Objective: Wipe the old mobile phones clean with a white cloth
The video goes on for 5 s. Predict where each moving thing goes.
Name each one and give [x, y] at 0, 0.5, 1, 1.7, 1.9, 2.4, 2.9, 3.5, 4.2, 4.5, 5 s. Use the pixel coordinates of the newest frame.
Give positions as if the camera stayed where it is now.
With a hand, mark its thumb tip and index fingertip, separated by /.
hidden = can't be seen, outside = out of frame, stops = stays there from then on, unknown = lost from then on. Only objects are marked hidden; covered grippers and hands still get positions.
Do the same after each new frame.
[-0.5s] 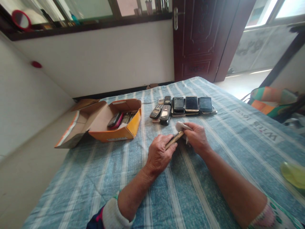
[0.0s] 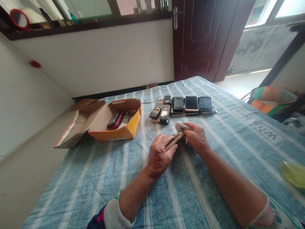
left hand: [176, 145]/[177, 139] [177, 148]/[178, 143] [178, 149]/[180, 141] [174, 143]/[171, 139] [173, 143]/[170, 141] [172, 142]/[170, 142] [173, 144]/[171, 140] [175, 144]/[177, 138] [176, 145]/[178, 140] stops

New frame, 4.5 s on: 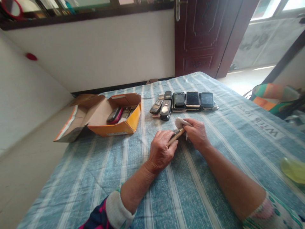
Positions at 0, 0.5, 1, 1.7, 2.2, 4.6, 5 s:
white cloth: [181, 123] [181, 124] [181, 124] [182, 123] [181, 123] hidden [175, 153]
left hand: [176, 141]/[177, 136] [178, 146]/[176, 137] [176, 149]/[174, 131] [178, 142]/[176, 137] [178, 142]/[173, 130] [172, 140]/[174, 137] [176, 145]/[175, 140]

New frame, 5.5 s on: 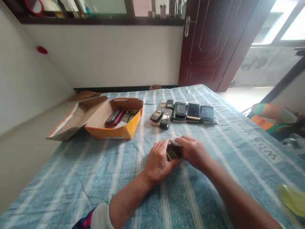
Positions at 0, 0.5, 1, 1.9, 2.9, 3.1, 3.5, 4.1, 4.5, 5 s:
black and gold keypad phone: [173, 151] [174, 151] [174, 150] [170, 145] [169, 142] [163, 144] [159, 145] [160, 148] stops
white cloth: [175, 142] [178, 142] [182, 143] [187, 137] [187, 138] [187, 138] [188, 139] [187, 139] [183, 140] [172, 143]
left hand: [178, 158]/[173, 145] [175, 160]/[170, 141] [176, 159]/[170, 140] [176, 148]/[171, 139] [168, 141]/[168, 144] [162, 144]/[162, 140] [160, 159]/[155, 139] [156, 158]/[153, 139] [156, 157]/[158, 140] [156, 156]/[158, 139]
right hand: [181, 145]/[176, 145] [185, 143]/[178, 144] [187, 144]/[179, 144] [189, 137]/[182, 135] [190, 138]/[183, 134] [190, 137]/[183, 134] [190, 138]/[183, 135] [190, 139]/[184, 135] [187, 141]/[179, 138] [179, 146]/[172, 146]

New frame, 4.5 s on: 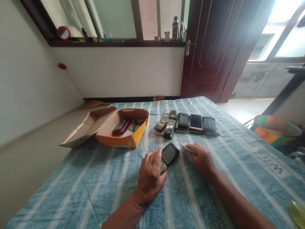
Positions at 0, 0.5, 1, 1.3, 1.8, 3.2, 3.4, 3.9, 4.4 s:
white cloth: [188, 150] [176, 152] [176, 151] [175, 155] [173, 156] [176, 151] [175, 149] [174, 149] [172, 151]
left hand: [162, 166]/[163, 148] [162, 165]/[164, 148] [161, 164]/[163, 147] [162, 164]/[164, 147] [162, 163]/[163, 147] [165, 166]/[167, 150] [169, 167]/[168, 151] [172, 168]/[170, 152] [173, 168]/[169, 151]
right hand: [191, 151]/[184, 148] [183, 156]/[177, 156] [182, 156]/[175, 156] [179, 159]/[174, 160] [176, 162]/[172, 164] [181, 154]/[178, 157] [180, 151]/[177, 154] [177, 151]/[175, 153] [171, 157]/[171, 159]

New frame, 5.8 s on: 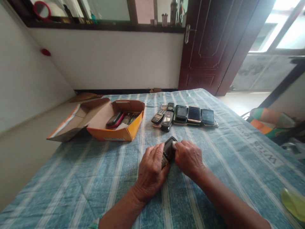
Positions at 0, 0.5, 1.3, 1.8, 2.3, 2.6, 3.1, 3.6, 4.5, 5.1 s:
white cloth: [174, 146] [165, 151] [166, 153] [169, 159] [170, 156] [176, 151] [174, 150] [172, 154] [176, 146] [176, 144]
left hand: [166, 159]/[165, 143] [165, 158]/[166, 142] [168, 162]/[164, 141] [167, 160]/[164, 141] [168, 160]/[164, 141] [167, 161]/[164, 142] [168, 161]/[165, 142] [168, 161]/[165, 142] [166, 162]/[165, 143] [170, 164]/[168, 145]
right hand: [180, 148]/[177, 152] [167, 155]/[165, 158] [171, 158]/[169, 164] [174, 162]/[173, 166] [175, 159]/[175, 163] [182, 152]/[181, 156] [180, 154]/[179, 157] [177, 157]/[176, 161] [181, 147]/[179, 151] [181, 144]/[178, 147]

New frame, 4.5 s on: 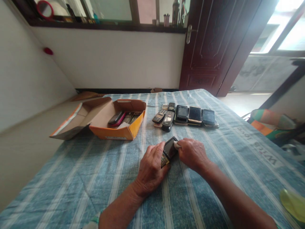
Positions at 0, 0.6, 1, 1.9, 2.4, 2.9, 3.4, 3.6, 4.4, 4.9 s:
white cloth: [177, 145] [176, 143] [169, 147] [169, 146] [175, 143] [176, 146] [177, 150] [174, 152] [168, 155] [167, 157]
right hand: [181, 147]/[180, 151] [181, 144]/[179, 147] [170, 152]/[168, 153] [171, 152]/[170, 153] [179, 145]/[177, 147] [181, 151]/[179, 154] [181, 157]/[180, 159] [177, 160]/[177, 162] [172, 157]/[169, 162] [174, 160]/[173, 165]

